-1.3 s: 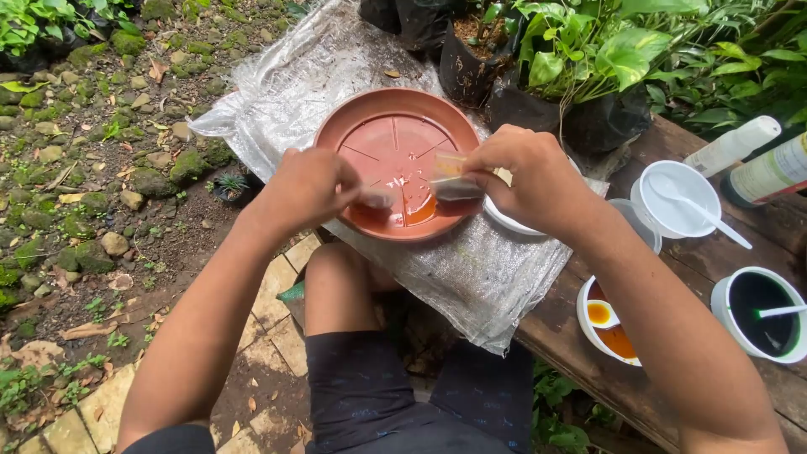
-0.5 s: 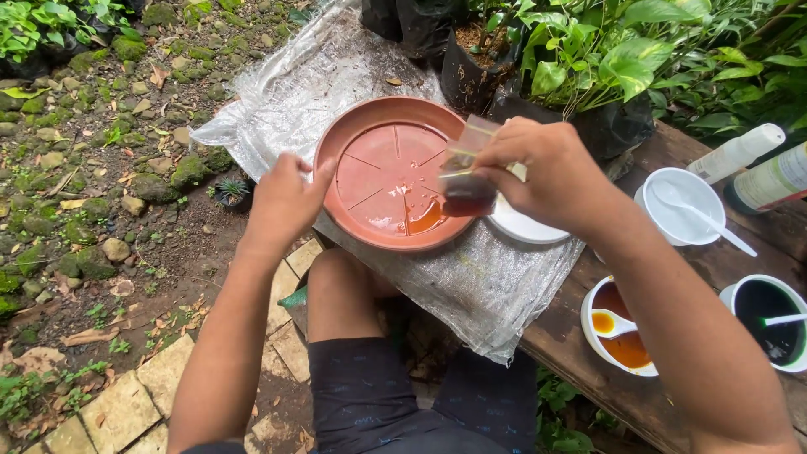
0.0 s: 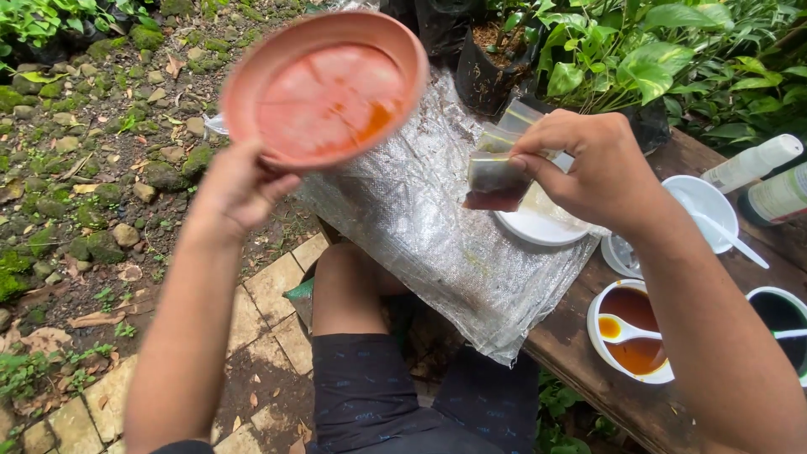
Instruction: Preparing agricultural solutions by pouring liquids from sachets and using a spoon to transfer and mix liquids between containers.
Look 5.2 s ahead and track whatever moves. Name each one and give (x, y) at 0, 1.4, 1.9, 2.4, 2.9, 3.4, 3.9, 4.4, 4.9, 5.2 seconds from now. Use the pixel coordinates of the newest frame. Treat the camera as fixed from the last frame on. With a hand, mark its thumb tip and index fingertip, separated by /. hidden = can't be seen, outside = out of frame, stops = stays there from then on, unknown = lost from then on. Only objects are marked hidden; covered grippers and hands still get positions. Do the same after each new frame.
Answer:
terracotta plastic saucer: (325, 91) (213, 41) (430, 157) (417, 164) stops
sachet of dark liquid: (497, 182) (515, 185) (535, 193) (468, 183) (430, 190) (394, 197) (398, 217) hidden hidden hidden
sachet of dark liquid: (499, 140) (514, 136) (543, 145) (469, 144) (434, 154) (445, 197) (437, 225) (446, 228) stops
sachet of dark liquid: (518, 120) (535, 116) (569, 121) (489, 123) (447, 138) (449, 185) (439, 201) (444, 205) (459, 202) (471, 207)
left hand: (279, 154)/(286, 150) (111, 44)/(108, 15) (356, 154)/(355, 150) (386, 162)/(345, 124) (421, 177)/(418, 173) (383, 180)/(388, 178) (379, 224)/(379, 226) (428, 233)/(423, 230) (420, 238)/(417, 236) (424, 256)/(423, 229)
right hand: (514, 160)/(503, 157) (526, 164)/(526, 162) (555, 172)/(557, 172) (481, 162)/(477, 161) (446, 179)/(436, 172) (464, 178)/(447, 175) (456, 222)/(443, 221) (470, 222)/(461, 216) (479, 187)/(464, 186) (498, 221)/(487, 222)

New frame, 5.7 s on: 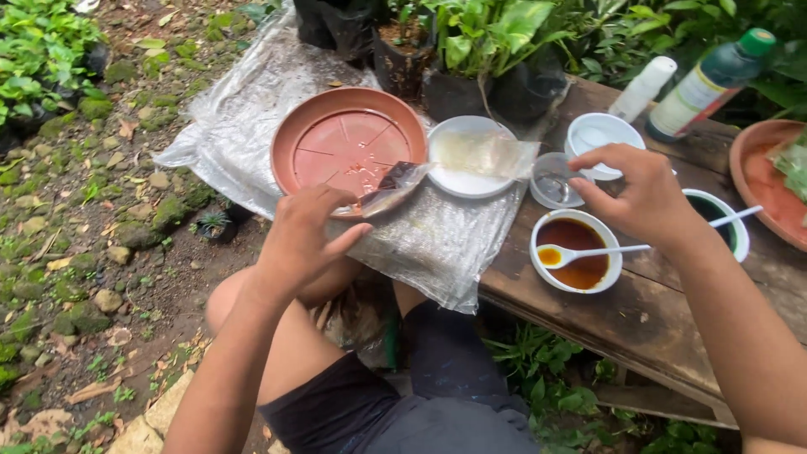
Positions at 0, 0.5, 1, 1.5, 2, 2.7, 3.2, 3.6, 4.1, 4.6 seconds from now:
sachet of dark liquid: (345, 211) (344, 210) (326, 209) stops
small clear zip bag: hidden hidden hidden hidden hidden (511, 150) (497, 151) (486, 122) (490, 182) (525, 216)
left hand: (367, 228)/(356, 201) (376, 217)/(367, 202) (408, 197)/(405, 194) (521, 182)/(523, 143) (523, 197)/(532, 143) (511, 154)/(502, 161) (494, 150)/(484, 154) (484, 90)/(478, 112) (510, 185)/(496, 195) (541, 219)/(520, 193)
right hand: (575, 181)/(574, 166) (638, 210)/(639, 208) (629, 211)/(634, 206) (610, 218)/(618, 212) (622, 235)/(630, 221) (626, 221)/(634, 219) (624, 221)/(632, 218) (624, 221)/(633, 219) (624, 218)/(636, 215) (551, 216)/(547, 212)

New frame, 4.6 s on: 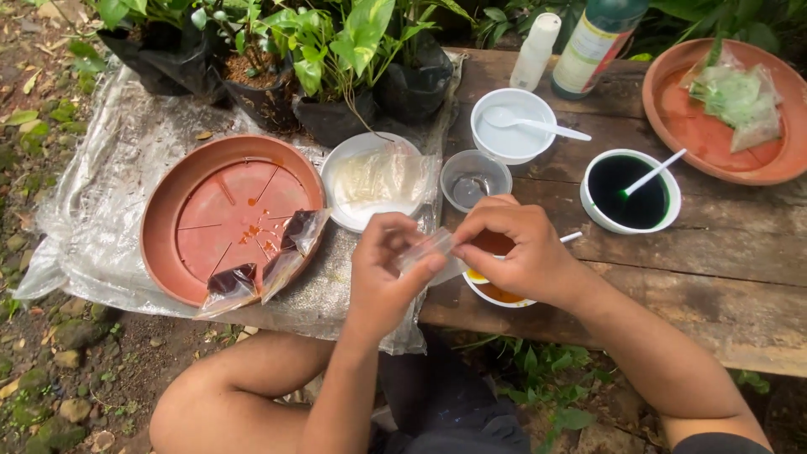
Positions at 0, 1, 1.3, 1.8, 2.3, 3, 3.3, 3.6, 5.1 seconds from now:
small clear zip bag: (430, 256) (449, 280) (445, 286) (445, 282) (442, 281) (448, 271) (449, 265) (439, 259) (453, 271)
left hand: (445, 258)/(419, 228) (461, 285)/(439, 286) (454, 277)/(450, 280) (443, 272)/(441, 291) (442, 272)/(443, 279) (458, 281)/(449, 248) (457, 274)/(445, 244) (457, 272)/(435, 240) (469, 290)/(451, 255)
right hand: (458, 246)/(452, 246) (460, 258)/(436, 259) (456, 274)/(454, 277) (459, 273)/(448, 269) (458, 273)/(446, 269) (448, 268)/(448, 268) (455, 253)/(455, 253) (443, 267)/(445, 258) (445, 361)/(457, 300)

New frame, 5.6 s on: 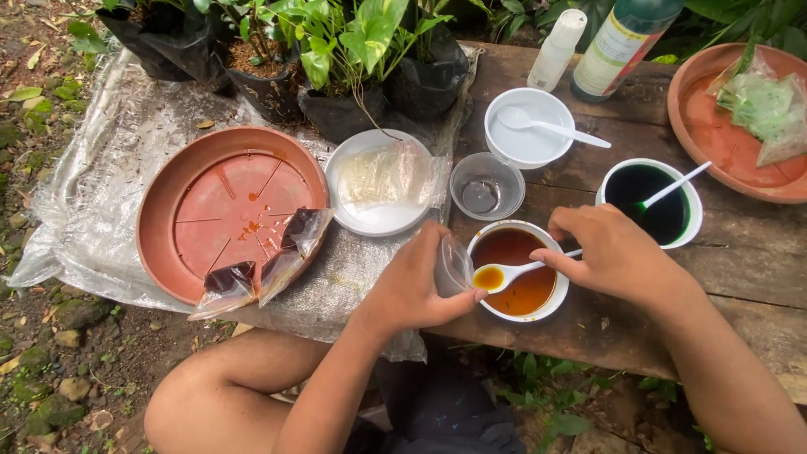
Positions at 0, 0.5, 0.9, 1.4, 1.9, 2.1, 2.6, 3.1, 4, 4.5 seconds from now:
white plastic spoon: (526, 267) (527, 262) (528, 260) (550, 246) (523, 255) (510, 258) (502, 264) (536, 253) (535, 243) (524, 262)
left hand: (484, 296)/(450, 253) (499, 288)/(468, 237) (493, 294)/(468, 247) (495, 291)/(475, 254) stops
right hand: (533, 255)/(564, 247) (542, 259)/(553, 252) (547, 257)/(559, 251) (578, 237)/(597, 238) (543, 255)/(564, 252) (532, 263)/(548, 257) (527, 264)/(534, 258) (571, 249)/(570, 251) (564, 239)/(569, 238) (545, 256)/(550, 256)

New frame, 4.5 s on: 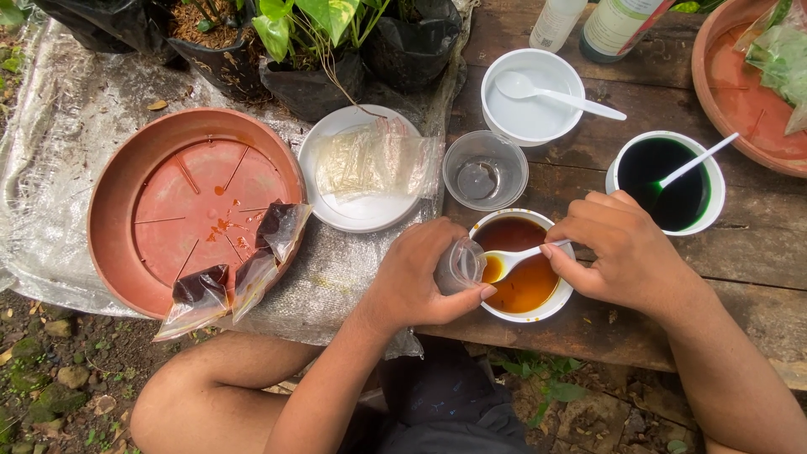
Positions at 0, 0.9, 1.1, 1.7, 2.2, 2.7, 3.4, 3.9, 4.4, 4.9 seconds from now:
white plastic spoon: (525, 255) (540, 259) (553, 249) (519, 256) (506, 267) (521, 255) (548, 231) (529, 255) (533, 269) (557, 252)
right hand: (548, 248)/(553, 247) (570, 241)/(575, 248) (583, 233)/(589, 242) (545, 251)/(554, 252) (522, 266)/(531, 256) (546, 257)/(556, 247) (581, 224)/(589, 225) (548, 244)/(556, 245) (553, 256)/(558, 257) (587, 233)/(597, 242)

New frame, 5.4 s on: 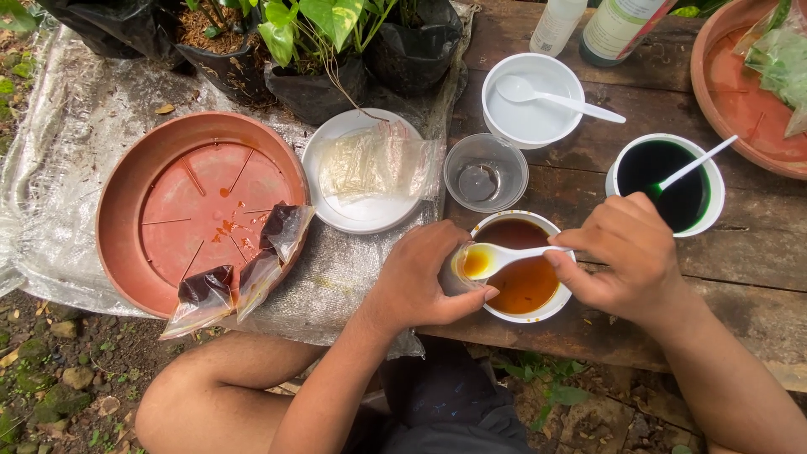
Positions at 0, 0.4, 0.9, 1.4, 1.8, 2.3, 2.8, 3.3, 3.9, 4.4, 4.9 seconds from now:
white plastic spoon: (522, 253) (506, 264) (507, 262) (555, 232) (540, 234) (527, 258) (533, 269) (556, 250) (527, 252) (507, 262) (506, 263)
right hand: (547, 246)/(559, 246) (521, 266)/(533, 254) (530, 265)/(545, 259) (591, 223)/(595, 226) (566, 228)/(574, 227) (546, 251)/(552, 248) (552, 258)/(556, 256) (585, 232)/(597, 240) (555, 237)/(566, 242) (524, 261)/(540, 253) (528, 265)/(544, 256)

